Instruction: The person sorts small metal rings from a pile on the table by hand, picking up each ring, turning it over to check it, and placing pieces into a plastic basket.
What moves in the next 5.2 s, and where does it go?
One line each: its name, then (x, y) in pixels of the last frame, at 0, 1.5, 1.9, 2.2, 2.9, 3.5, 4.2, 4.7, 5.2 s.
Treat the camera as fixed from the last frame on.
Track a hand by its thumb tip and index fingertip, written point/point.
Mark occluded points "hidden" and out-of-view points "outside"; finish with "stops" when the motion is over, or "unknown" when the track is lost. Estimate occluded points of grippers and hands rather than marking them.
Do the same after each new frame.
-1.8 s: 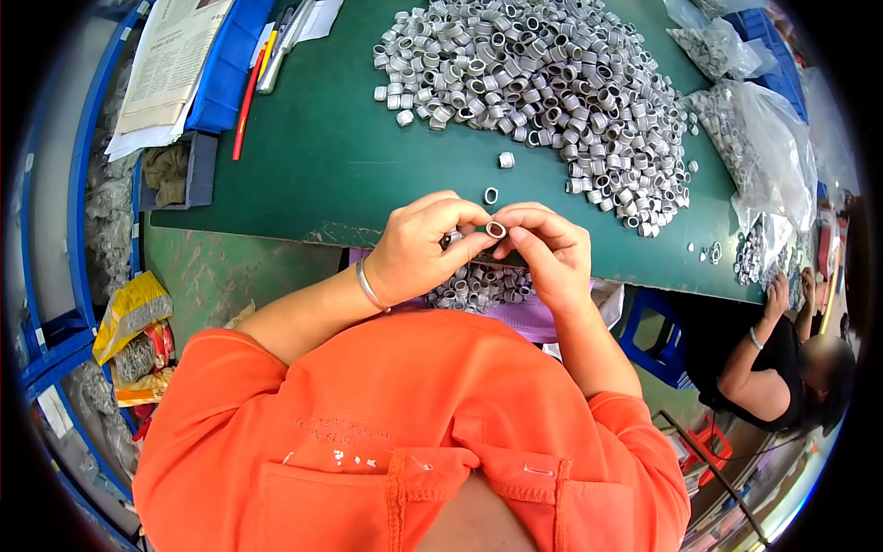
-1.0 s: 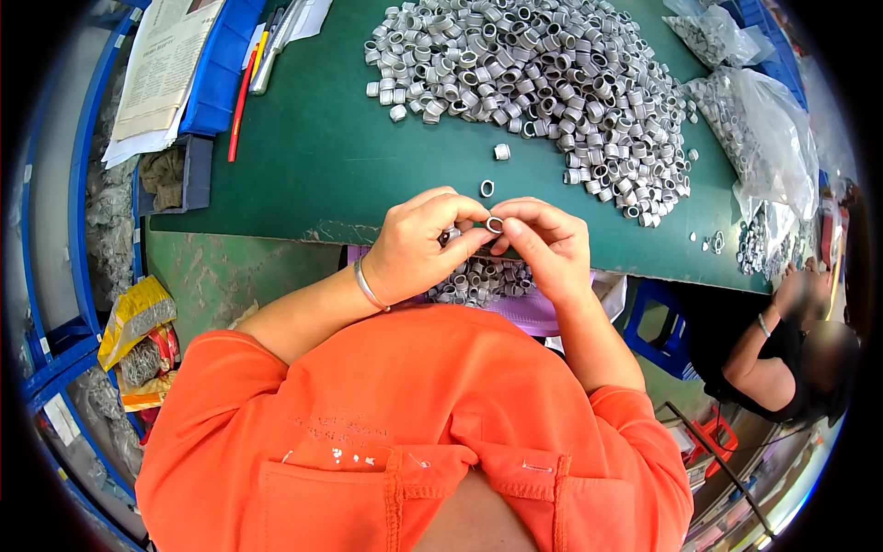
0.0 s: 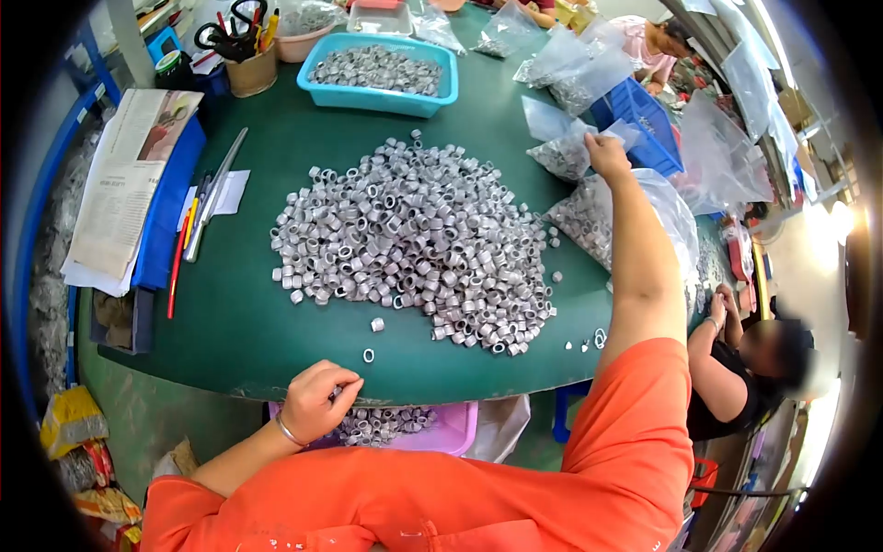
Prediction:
small metal ring: (368, 355) (384, 381) hidden hidden hidden hidden hidden hidden hidden
left hand: (356, 382)/(351, 380) (370, 385)/(369, 380) (355, 376)/(352, 375) (350, 375)/(347, 374) (300, 275)/(299, 257) (353, 364)/(358, 338) (346, 363)/(348, 352) stops
right hand: (584, 134)/(587, 143) (396, 372)/(381, 369) (401, 360)/(396, 351) (383, 345)/(378, 328) (363, 335)/(348, 311) (372, 374)/(365, 345) (460, 368)/(460, 364) (438, 424)/(438, 423) (442, 431)/(441, 431)

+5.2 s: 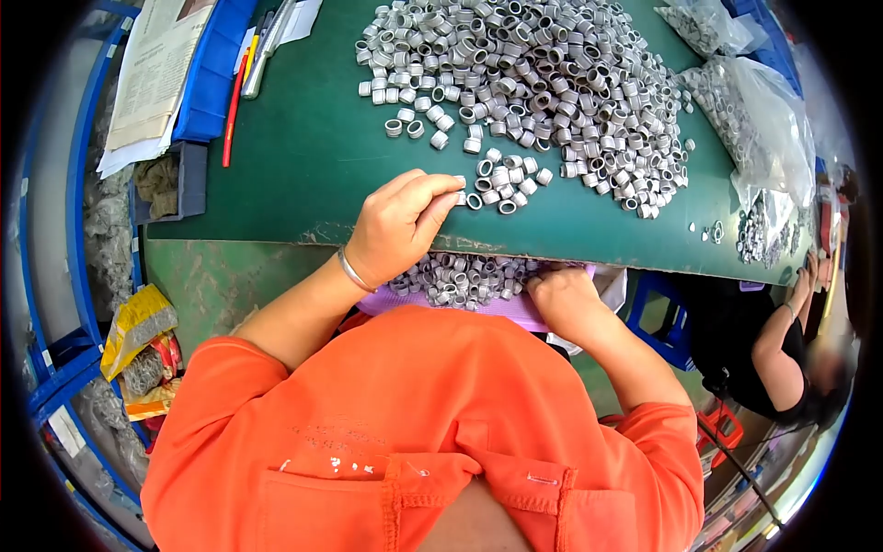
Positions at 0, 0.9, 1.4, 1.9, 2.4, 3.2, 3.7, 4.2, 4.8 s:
handful of metal rings: hidden (466, 266) (463, 261) (464, 262) (455, 250) (405, 199) stops
small metal ring: (544, 177) (544, 177) (544, 177) (544, 177) (542, 178) (554, 260) hidden hidden hidden
small metal ring: (506, 207) (506, 207) (506, 207) (506, 207) (506, 207) (506, 207) (520, 215) (532, 254) hidden
small metal ring: (519, 199) (519, 199) (519, 199) (519, 199) (519, 199) (519, 199) (519, 199) (519, 199) (537, 204)
left hand: (453, 194)/(459, 183) (502, 291)/(502, 263) (502, 272)/(503, 255) (499, 277)/(501, 257) (492, 263)/(489, 244) (445, 192)/(437, 183) (446, 193)/(439, 186) unknown
right hand: (544, 299)/(542, 299) (524, 286)/(536, 255) (532, 264)/(531, 243) (526, 256)/(507, 254) (546, 189)/(545, 167) (567, 245)/(556, 243) (525, 224)/(526, 208) (543, 247)/(542, 232) (538, 215)/(531, 184)

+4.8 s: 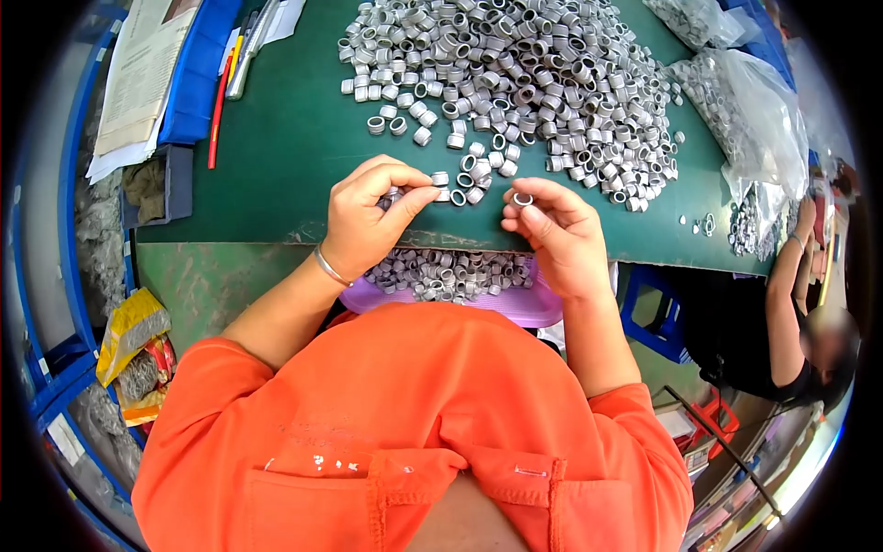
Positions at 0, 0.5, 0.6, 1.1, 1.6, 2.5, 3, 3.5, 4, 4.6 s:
small metal ring: (521, 199) (541, 215) (540, 224) hidden hidden hidden hidden hidden hidden hidden
small metal ring: (508, 168) (508, 168) (508, 168) (502, 167) (537, 229) (517, 220) hidden hidden hidden hidden
small metal ring: (483, 181) (483, 181) (483, 181) (483, 181) (483, 181) (483, 181) (491, 182) (522, 200) hidden hidden
small metal ring: hidden hidden hidden hidden hidden hidden hidden (485, 183) (484, 183) (524, 214)
right hand: (523, 209)/(515, 179) (552, 216)/(538, 199) (552, 227)/(545, 208) (512, 181)/(515, 159) (549, 226)/(539, 205) (520, 230)/(515, 206) (489, 191)/(496, 171) (530, 206)/(518, 180) (493, 193)/(482, 174) (540, 210)/(519, 199)

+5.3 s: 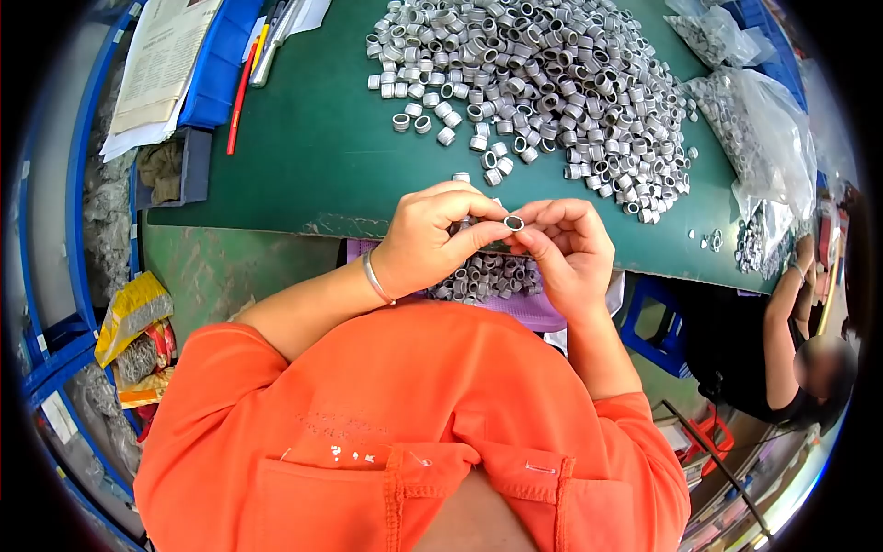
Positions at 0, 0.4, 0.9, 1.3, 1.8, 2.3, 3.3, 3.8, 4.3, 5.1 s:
handful of metal rings: (462, 225) (464, 235) (449, 216) (392, 194) (396, 192) hidden hidden (431, 224) (380, 203) (388, 206)
small metal ring: (513, 222) (513, 231) (490, 225) hidden hidden hidden hidden hidden hidden hidden
small metal ring: (496, 202) (496, 202) (496, 202) (506, 208) (524, 214) hidden hidden hidden hidden hidden
small metal ring: (493, 177) (493, 177) (493, 177) (493, 177) (493, 177) (492, 175) (525, 233) (513, 239) hidden hidden
small metal ring: (477, 199) (477, 199) (477, 199) (477, 199) (477, 199) (477, 199) (477, 199) (477, 199) (484, 202) (488, 270)
left hand: (500, 229)/(501, 213) (497, 239)/(500, 222) (478, 226)/(489, 212) (396, 161)/(408, 172) (400, 161)/(406, 171) (403, 163)/(409, 174) unknown
right hand: (524, 231)/(539, 215) (522, 237)/(528, 216) (518, 234)/(533, 219) (499, 217)/(509, 192) (531, 221)/(535, 189) (499, 196)/(498, 174) (524, 245)/(522, 214) (513, 250)/(521, 222) (482, 211)/(484, 192) (497, 266)/(496, 251)

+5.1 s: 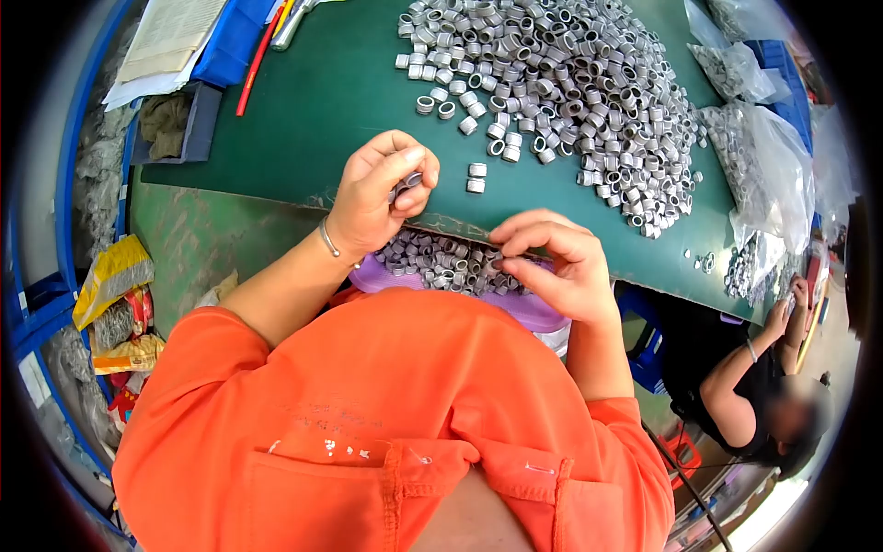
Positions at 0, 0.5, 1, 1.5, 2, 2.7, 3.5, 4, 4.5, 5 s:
handful of metal rings: (406, 186) (410, 184) (426, 182) (415, 172) (419, 177) (439, 209) (437, 197) (435, 204) (389, 173) (390, 166)
small metal ring: (475, 185) (495, 196) (473, 182) (502, 194) (507, 203) (480, 212) (475, 197) (475, 205) hidden hidden
small metal ring: (477, 170) (477, 170) (477, 170) (477, 170) (477, 170) (477, 170) (477, 170) (477, 170) (476, 176) (501, 212)
left hand: (412, 146)/(415, 164) (416, 149)/(416, 166) (464, 179)/(462, 174) (450, 164)/(452, 167) (454, 175)/(455, 169) (471, 222)/(472, 201) (470, 208)/(462, 188) (474, 213)/(467, 196) (392, 138)/(408, 138) (393, 138)/(412, 137)
right hand: (508, 261)/(510, 245) (496, 204)/(508, 177) (492, 198)/(497, 179) (498, 207)/(503, 180) (505, 215)/(500, 183) (489, 220)/(473, 203) (486, 204)/(485, 192) (485, 210)/(485, 203) (472, 183)/(485, 164) (498, 225)/(514, 200)

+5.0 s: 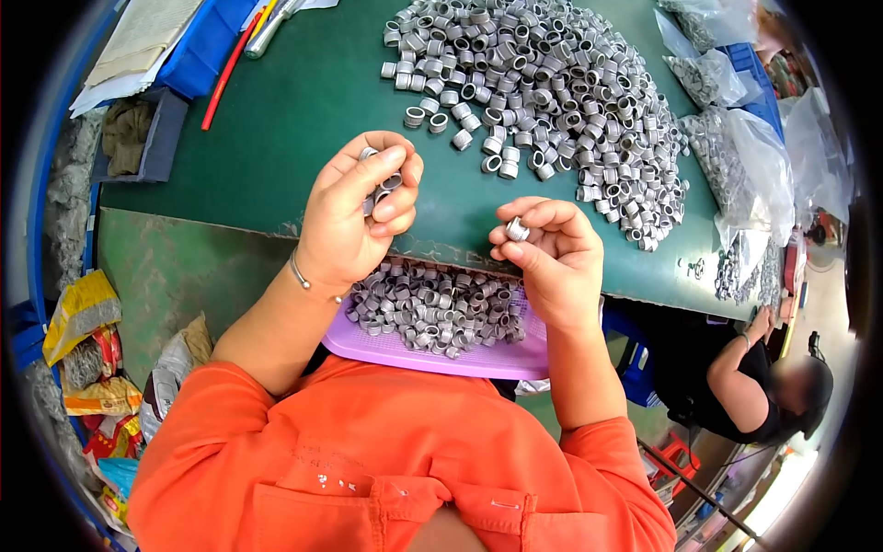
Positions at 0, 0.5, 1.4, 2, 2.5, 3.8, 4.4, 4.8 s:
handful of metal rings: (381, 182) (380, 183) (380, 181) (377, 179) (408, 194) (374, 188) (395, 185) (396, 188)
small metal ring: (491, 164) (491, 164) (491, 164) (516, 206) (500, 206) hidden hidden hidden
small metal ring: hidden hidden hidden hidden hidden hidden (550, 195) (546, 218)
left hand: (385, 148)/(408, 147) (391, 152)/(402, 154) (389, 151)/(408, 148) (388, 152)/(404, 150) (449, 202)/(451, 181) (369, 149)/(396, 145) (406, 152)/(423, 158) (412, 156)/(424, 161)
right hand: (505, 248)/(523, 218) (508, 184)/(513, 166) (514, 216)/(500, 197) (517, 217)/(511, 190) (501, 203)/(497, 193) (436, 166)/(428, 127) (567, 202)/(564, 177) (556, 230)/(569, 211)

